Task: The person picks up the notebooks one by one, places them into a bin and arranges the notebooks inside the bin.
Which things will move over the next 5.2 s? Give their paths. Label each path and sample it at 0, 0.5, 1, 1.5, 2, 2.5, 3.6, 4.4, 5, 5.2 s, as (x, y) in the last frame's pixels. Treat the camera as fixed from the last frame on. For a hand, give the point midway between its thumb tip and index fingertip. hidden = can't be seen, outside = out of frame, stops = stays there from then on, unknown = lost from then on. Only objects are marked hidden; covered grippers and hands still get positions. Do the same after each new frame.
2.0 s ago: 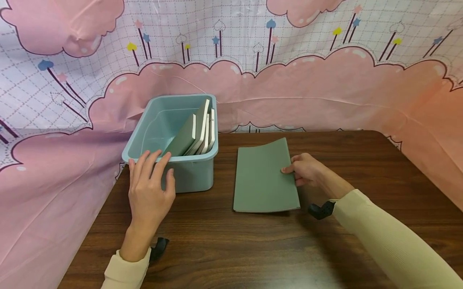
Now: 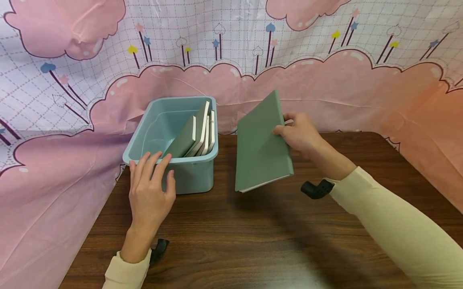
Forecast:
large green notebook: (263, 145) (265, 132) (266, 117) (265, 106) (258, 101) (248, 90) (231, 75) (197, 90) (196, 96) (196, 100)
right hand: (277, 127) (280, 113) (283, 97) (283, 88) (278, 85) (269, 78) (256, 61) (216, 80) (213, 87) (212, 91)

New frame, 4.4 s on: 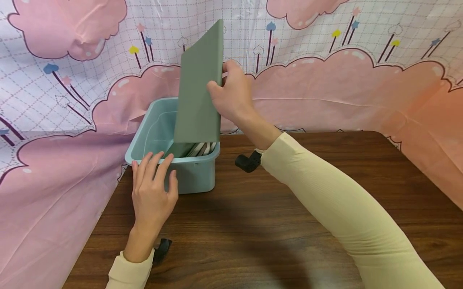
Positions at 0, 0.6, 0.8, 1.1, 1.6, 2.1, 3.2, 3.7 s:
large green notebook: (199, 90) (198, 96) (197, 100) (192, 113) (180, 138) stops
right hand: (218, 80) (214, 87) (213, 91) (209, 100) (201, 103) (199, 107) (224, 125) unknown

